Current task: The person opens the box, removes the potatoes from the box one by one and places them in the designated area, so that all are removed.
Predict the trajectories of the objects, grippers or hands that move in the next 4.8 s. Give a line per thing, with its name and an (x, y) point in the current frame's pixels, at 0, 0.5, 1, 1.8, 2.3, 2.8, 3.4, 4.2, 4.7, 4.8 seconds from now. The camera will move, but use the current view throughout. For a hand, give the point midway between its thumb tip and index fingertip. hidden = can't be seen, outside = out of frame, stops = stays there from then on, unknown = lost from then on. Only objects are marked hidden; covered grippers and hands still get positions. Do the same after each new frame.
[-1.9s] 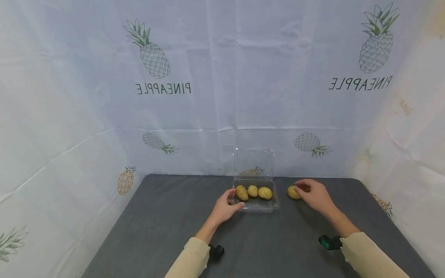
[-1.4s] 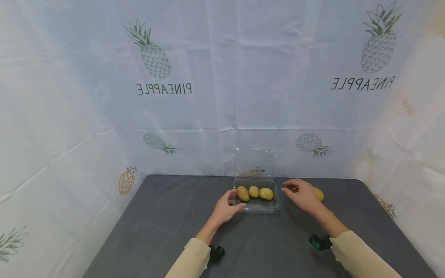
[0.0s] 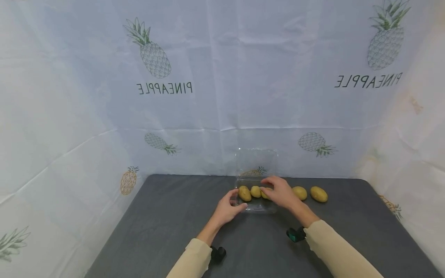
small yellow potato: (256, 192) (256, 192) (255, 192) (255, 193) (255, 191) (260, 192) (276, 194) (296, 200) (303, 203) (304, 204)
right hand: (261, 188) (257, 188) (255, 189) (253, 194) (254, 192) (259, 192) (274, 195) (296, 200) (303, 203) (304, 204)

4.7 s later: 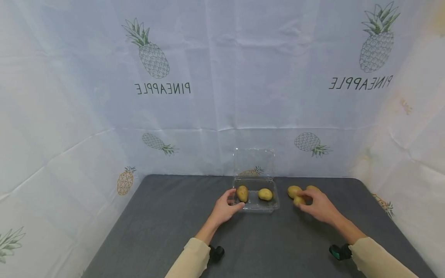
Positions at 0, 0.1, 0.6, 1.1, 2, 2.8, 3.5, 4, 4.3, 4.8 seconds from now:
right hand: (299, 202) (299, 203) (300, 206) (297, 206) (281, 196) (263, 190) (252, 190) (246, 190) (244, 191) (241, 193)

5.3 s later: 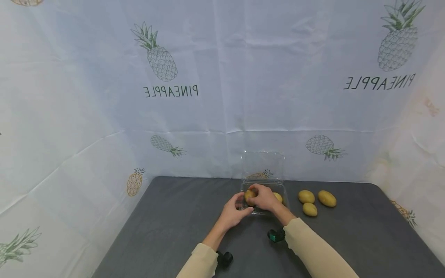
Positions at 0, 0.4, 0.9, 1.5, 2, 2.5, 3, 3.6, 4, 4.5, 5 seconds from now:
brownish oval potato: (250, 197) (252, 196) (257, 193) (262, 197) (272, 201) (282, 205) (295, 207) (315, 210) (323, 211) stops
right hand: (249, 197) (250, 196) (255, 194) (261, 197) (271, 203) (281, 206) (295, 208) (314, 210) (323, 212) (325, 213) (327, 211)

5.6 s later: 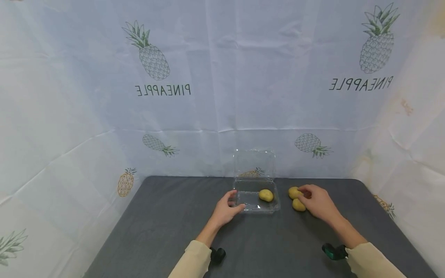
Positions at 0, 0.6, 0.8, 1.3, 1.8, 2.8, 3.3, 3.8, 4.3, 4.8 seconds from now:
round yellow potato: (266, 196) (266, 196) (266, 196) (266, 196) (266, 195) (264, 196) (266, 196) (267, 195) (269, 193) (279, 193)
right hand: (300, 196) (284, 193) (279, 193) (273, 194) (268, 195) (264, 198) (265, 197) (266, 197) (269, 194) (277, 195)

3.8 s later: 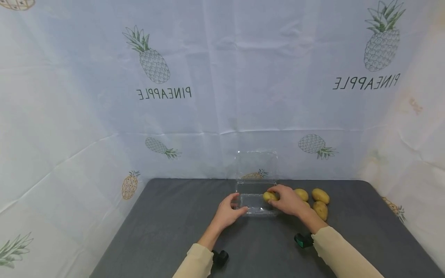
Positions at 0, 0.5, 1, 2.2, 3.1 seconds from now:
round yellow potato: (270, 198) (272, 195) (282, 196) (316, 204) (334, 206)
right hand: (269, 199) (272, 196) (281, 197) (316, 204) (335, 207)

